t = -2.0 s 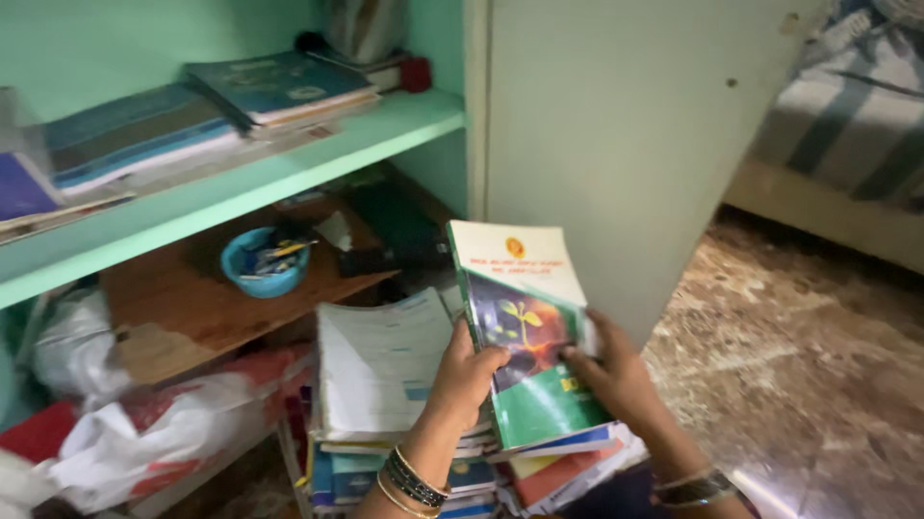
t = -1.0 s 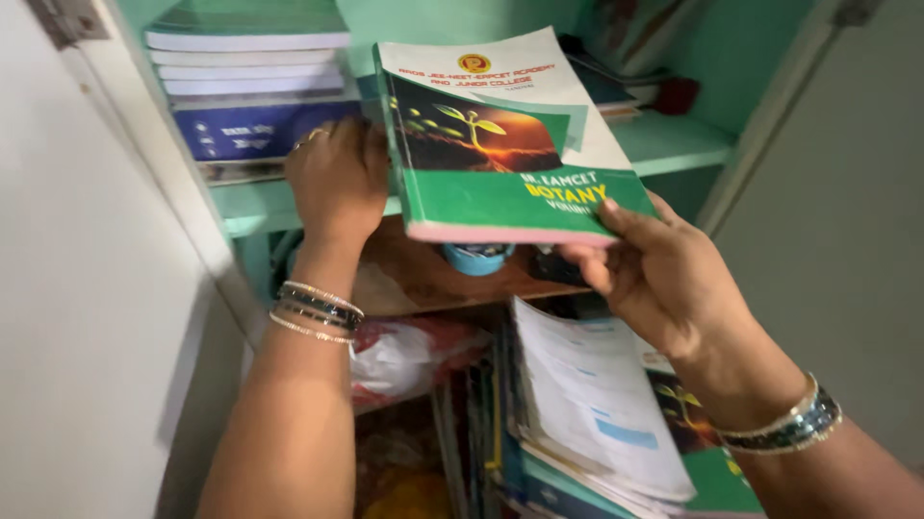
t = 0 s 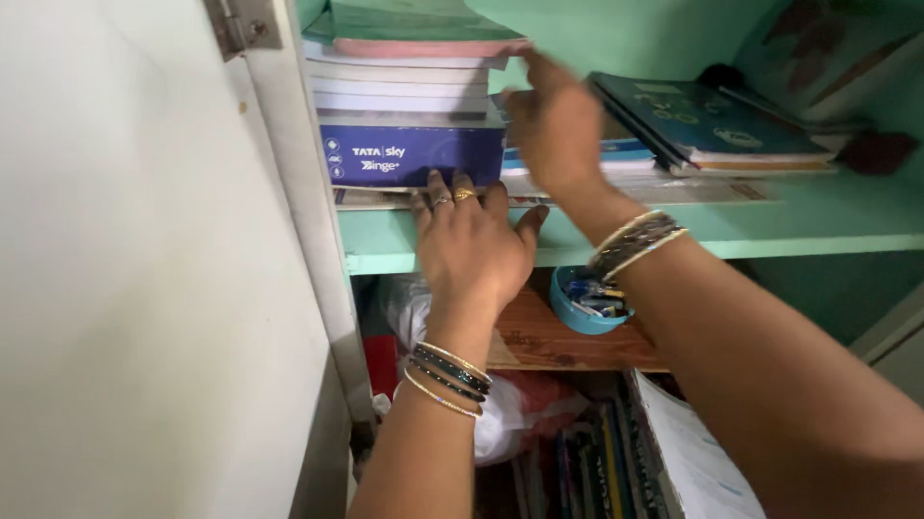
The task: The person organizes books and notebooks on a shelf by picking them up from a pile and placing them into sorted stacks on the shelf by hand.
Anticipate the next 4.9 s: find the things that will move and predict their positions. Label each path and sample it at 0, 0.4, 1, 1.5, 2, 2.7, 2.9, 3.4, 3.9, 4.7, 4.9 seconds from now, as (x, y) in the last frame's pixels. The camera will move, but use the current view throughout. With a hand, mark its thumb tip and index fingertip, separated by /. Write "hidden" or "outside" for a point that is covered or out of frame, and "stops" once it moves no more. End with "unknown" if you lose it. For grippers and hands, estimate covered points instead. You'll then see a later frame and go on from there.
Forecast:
green and white Botany book: (419, 26) (413, 29) (451, 57) stops
white coverless book: (696, 458) (696, 458) (696, 458) (696, 458) (696, 458) (696, 458) (696, 458) (707, 493) (744, 488) outside (896, 273)
left hand: (540, 209)/(492, 187) (545, 213)/(501, 189) (533, 226)/(487, 192) (671, 255)/(637, 228) outside outside outside (724, 510)/(705, 472) (779, 476)/(760, 454) (889, 400)/(862, 303) (833, 288)/(812, 236)
right hand: (508, 95)/(530, 50) (467, 89)/(504, 42) (863, 423)/(908, 314) unknown

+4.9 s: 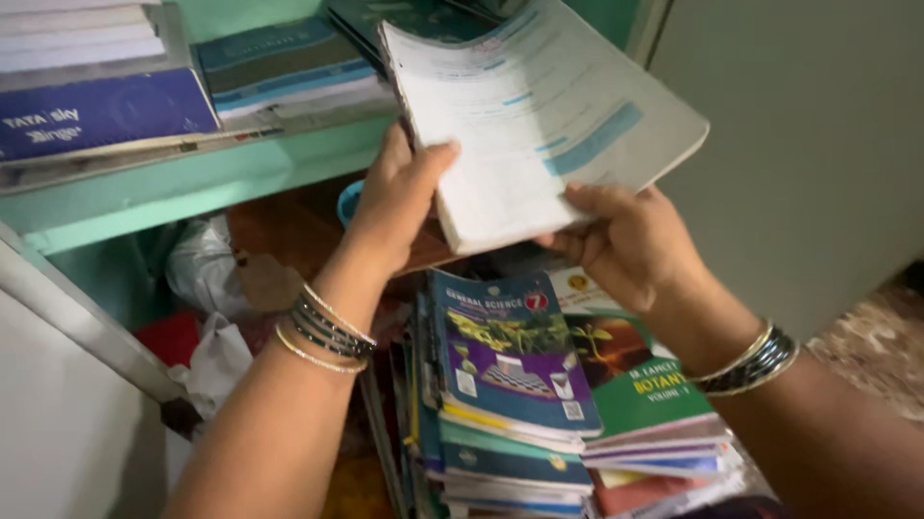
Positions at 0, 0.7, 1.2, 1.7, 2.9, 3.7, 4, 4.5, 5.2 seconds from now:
white coverless book: (531, 127) (458, 26) (450, 24) (294, 72) (284, 64) stops
blue and purple General Science textbook: (511, 353) (511, 353) (511, 353) (511, 353) (511, 353) (511, 353) (520, 349) (534, 350) (517, 374)
left hand: (448, 142)/(447, 107) (400, 142)/(356, 110) (399, 140)/(349, 114) (391, 162)/(343, 122) (403, 182)/(355, 132) (489, 355)/(462, 332) (489, 350)/(472, 333) (510, 351)/(507, 333) (481, 330)/(478, 309)
right hand: (583, 179)/(568, 171) (482, 12)/(473, 25) (472, 39)/(466, 50) (328, 78)/(327, 87) (472, 238)/(461, 196) (500, 471)/(512, 380) (503, 452)/(514, 378) (509, 429)/(523, 375) (564, 463)/(536, 430)

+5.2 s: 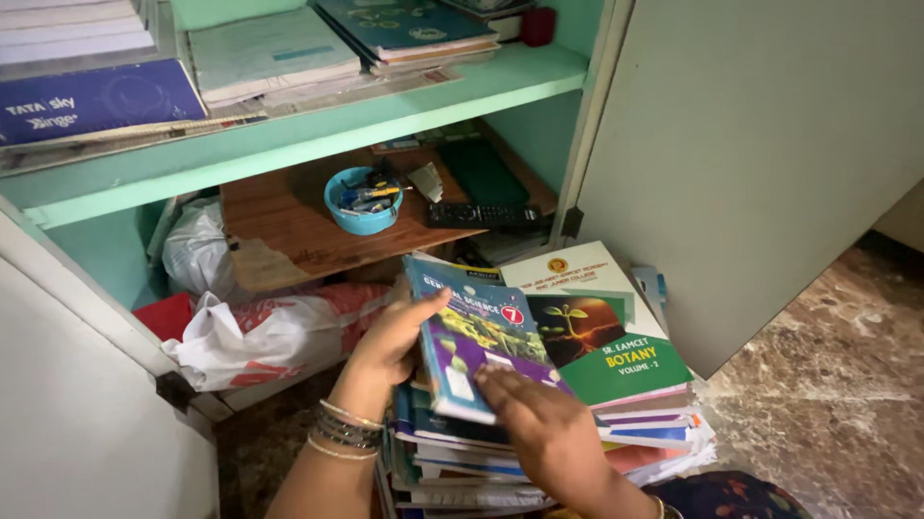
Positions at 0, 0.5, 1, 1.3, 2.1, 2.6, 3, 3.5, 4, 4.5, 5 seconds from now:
blue and purple General Science textbook: (484, 339) (506, 303) (499, 341) (511, 341) (486, 227) (389, 105) (272, 47) (265, 39) stops
left hand: (447, 294)/(447, 277) (462, 298)/(447, 247) (456, 322)/(448, 293) (463, 331)/(440, 280) (344, 193)/(340, 163) (241, 130)/(197, 77) (239, 129)/(196, 103) (233, 126)/(195, 110) (238, 130)/(203, 120) (245, 134)/(210, 124) (242, 136)/(219, 119)
right hand: (513, 406)/(487, 375) (580, 374)/(622, 336) (610, 391)/(597, 374) (587, 384)/(570, 373) (575, 310)/(562, 285) (451, 131)/(446, 133) (321, 56)/(312, 61) (312, 103)/(317, 63) (268, 104)/(290, 61) (274, 103)/(284, 62) (359, 201)/(347, 158)

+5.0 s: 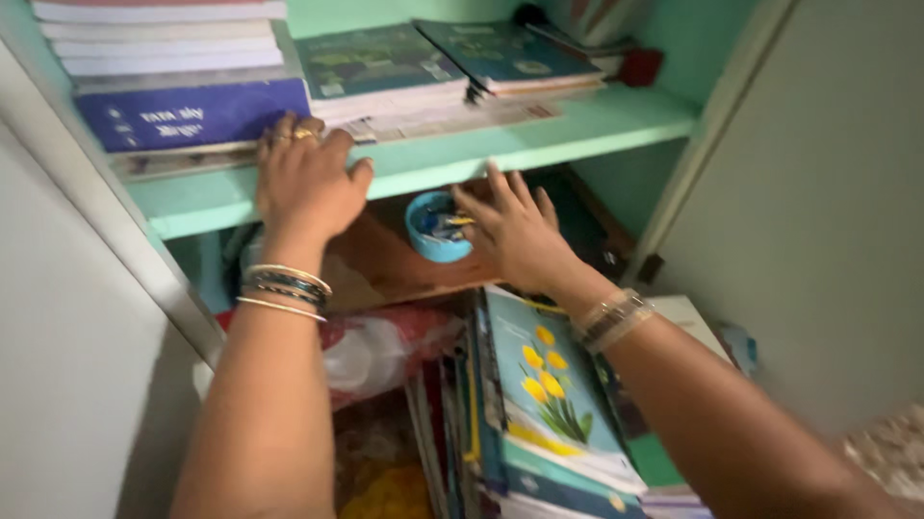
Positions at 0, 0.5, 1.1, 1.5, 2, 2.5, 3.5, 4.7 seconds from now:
green and white Botany book: (671, 368) (671, 368) (671, 368) (689, 379) (707, 325) (580, 194) outside outside
left hand: (367, 164)/(345, 145) (602, 344)/(592, 301) (661, 371)/(628, 333) (691, 375)/(670, 355) (720, 369)/(709, 309) (540, 240)/(521, 172) (309, 127)/(261, 108) (323, 156)/(281, 141)
right hand: (472, 239)/(462, 193) (672, 416)/(687, 371) (695, 424)/(718, 382) (708, 418)/(730, 381) (794, 394)/(817, 374) (692, 298)/(679, 258) (273, 27)/outside (582, 308)/(580, 249)

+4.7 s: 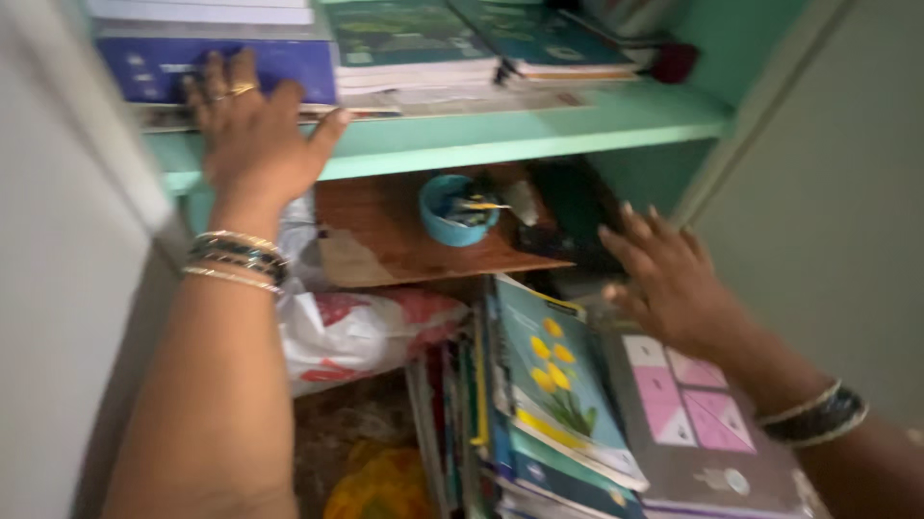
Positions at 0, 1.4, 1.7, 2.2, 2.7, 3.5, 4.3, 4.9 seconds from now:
brown Mathematics textbook: (696, 407) (734, 407) (744, 403) (756, 395) (800, 344) (805, 350) (728, 189) (425, 36)
left hand: (348, 114)/(302, 96) (684, 343)/(649, 325) (702, 374)/(676, 350) (691, 362)/(674, 336) (710, 324)/(702, 331) (720, 308)/(705, 266) (438, 115)/(398, 77) (445, 132)/(393, 100)
right hand: (608, 291)/(609, 230) (705, 410)/(731, 375) (714, 408)/(734, 374) (729, 485)/(746, 409) (843, 428)/(858, 385) (838, 442)/(812, 419) (797, 266)/(766, 261) (462, 65)/(445, 69)

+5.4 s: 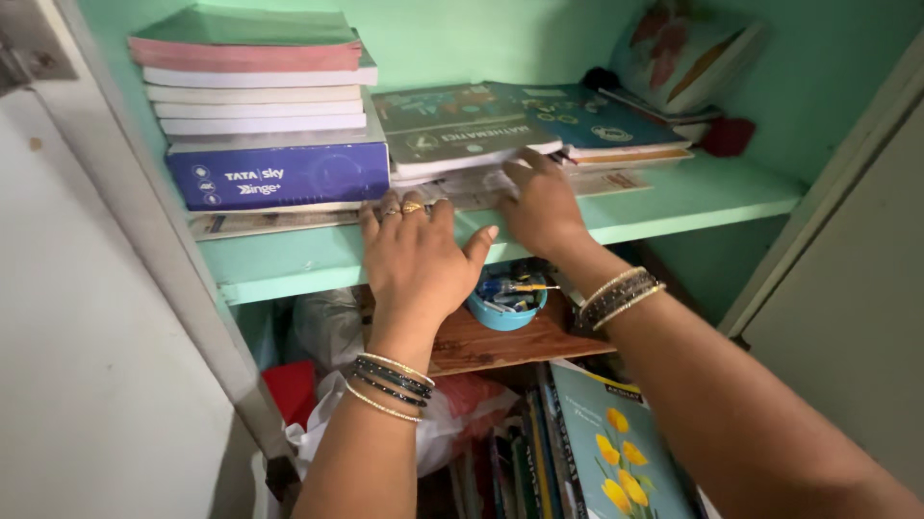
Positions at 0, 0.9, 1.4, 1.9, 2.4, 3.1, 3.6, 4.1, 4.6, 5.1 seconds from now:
purple and white Physics book: (762, 517) (762, 517) (762, 517) (762, 517) outside outside (822, 495) (841, 471) (792, 418) (727, 280)
left hand: (492, 229)/(440, 202) (491, 232)/(444, 207) (636, 373)/(607, 317) outside/(750, 489) (776, 483)/(719, 442) outside/(799, 500) outside/(846, 480) outside/(817, 431) (822, 488)/(755, 395) (582, 246)/(559, 222)
right hand: (502, 198)/(508, 161) (539, 289)/(540, 234) outside/(787, 462) outside/(849, 518) outside outside outside outside outside (911, 403)/(864, 368)

